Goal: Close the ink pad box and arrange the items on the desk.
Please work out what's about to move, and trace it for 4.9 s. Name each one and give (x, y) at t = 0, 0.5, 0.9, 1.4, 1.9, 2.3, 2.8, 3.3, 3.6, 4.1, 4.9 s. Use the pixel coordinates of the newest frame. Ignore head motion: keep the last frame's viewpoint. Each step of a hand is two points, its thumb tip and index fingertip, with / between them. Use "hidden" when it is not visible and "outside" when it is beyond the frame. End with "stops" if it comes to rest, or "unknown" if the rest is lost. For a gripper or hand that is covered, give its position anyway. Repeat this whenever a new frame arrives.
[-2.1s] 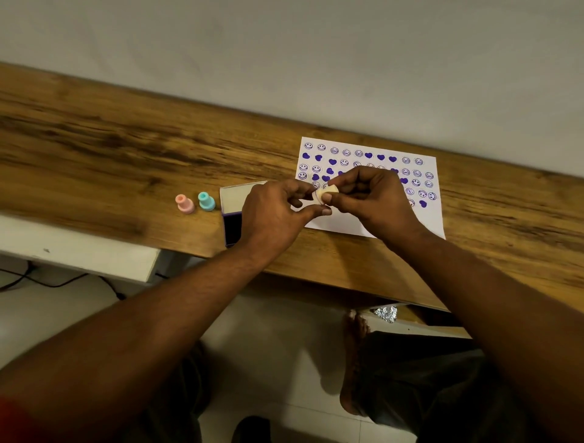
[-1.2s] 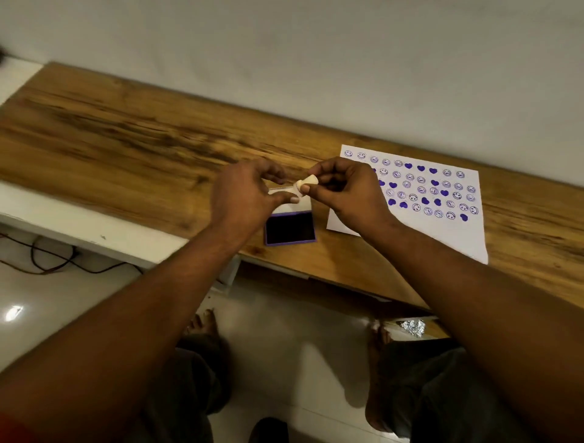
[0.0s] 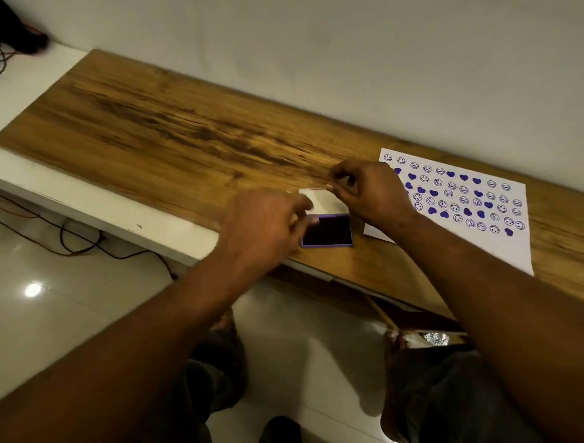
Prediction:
ink pad box with white lid: (326, 217) (324, 220) (326, 220) (322, 232) (325, 230) (324, 231) (324, 232) (323, 231) (323, 230) (322, 228) (324, 209)
left hand: (318, 213)/(311, 200) (354, 302)/(339, 243) (351, 306)/(331, 265) (355, 302)/(334, 260) (369, 322)/(339, 290) (367, 314)/(337, 286) (352, 298)/(328, 255) (347, 295)/(326, 249) (349, 296)/(325, 250) (349, 295)/(324, 251) (355, 298)/(329, 264)
right hand: (328, 183)/(331, 172) (326, 194)/(320, 180) (324, 189)/(322, 182) (321, 229)/(322, 217) (320, 250)/(315, 204) (319, 250)/(315, 206) (319, 247)/(312, 208) (320, 249)/(312, 208) (318, 246)/(308, 207) (319, 241)/(306, 205) (311, 231)/(328, 194)

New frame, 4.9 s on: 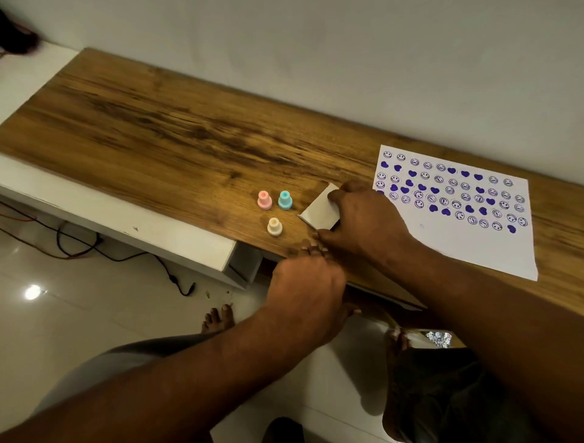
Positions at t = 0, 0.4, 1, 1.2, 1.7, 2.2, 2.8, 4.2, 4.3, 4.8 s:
ink pad box with white lid: (324, 209) (332, 157) (327, 147) stops
teal stamp: (285, 200) (285, 200) (285, 200) (285, 200) (285, 200) (285, 200) (306, 125) (311, 122) stops
pink stamp: (264, 199) (264, 199) (264, 199) (264, 199) (264, 199) (264, 200) (266, 193) (278, 167) (290, 148) (303, 132)
left hand: (357, 300)/(331, 266) (358, 284)/(335, 242) (262, 166)/(244, 152) (259, 174)/(244, 165) (261, 176)/(253, 179) (270, 211)/(264, 191) (269, 201)/(265, 186) (268, 196)/(264, 175) stops
right hand: (312, 231)/(328, 193) (329, 179)/(331, 150) (324, 169)/(330, 140) (325, 170)/(331, 141) (328, 157)/(335, 129) (286, 208)/(279, 187) (305, 129)/(313, 120) (275, 165)/(283, 159) (285, 146)/(296, 141) (300, 126)/(316, 126)

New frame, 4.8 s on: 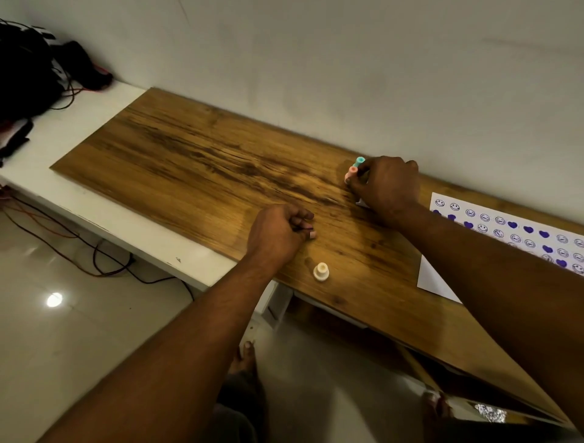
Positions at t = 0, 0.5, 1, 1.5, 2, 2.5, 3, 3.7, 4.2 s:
white stamp: (321, 271) (321, 271) (321, 271) (336, 211) (347, 187) stops
paper with purple smiley and heart prints: (520, 253) (520, 253) (520, 253) (520, 253) (520, 253) (520, 253) (542, 273) (524, 267) (525, 268)
left hand: (316, 236)/(314, 219) (316, 234)/(313, 218) (315, 235)/(314, 222) (308, 226)/(306, 212) (309, 225)/(306, 212) (312, 226)/(310, 214) (464, 298)/(460, 267) (455, 325)/(441, 283) (457, 325)/(441, 283)
right hand: (350, 169)/(364, 169) (351, 170)/(366, 169) (325, 272)/(322, 244) (333, 210)/(339, 201) (343, 185)/(354, 180) (356, 180)/(370, 176) outside (565, 360)/outside (565, 358)/outside

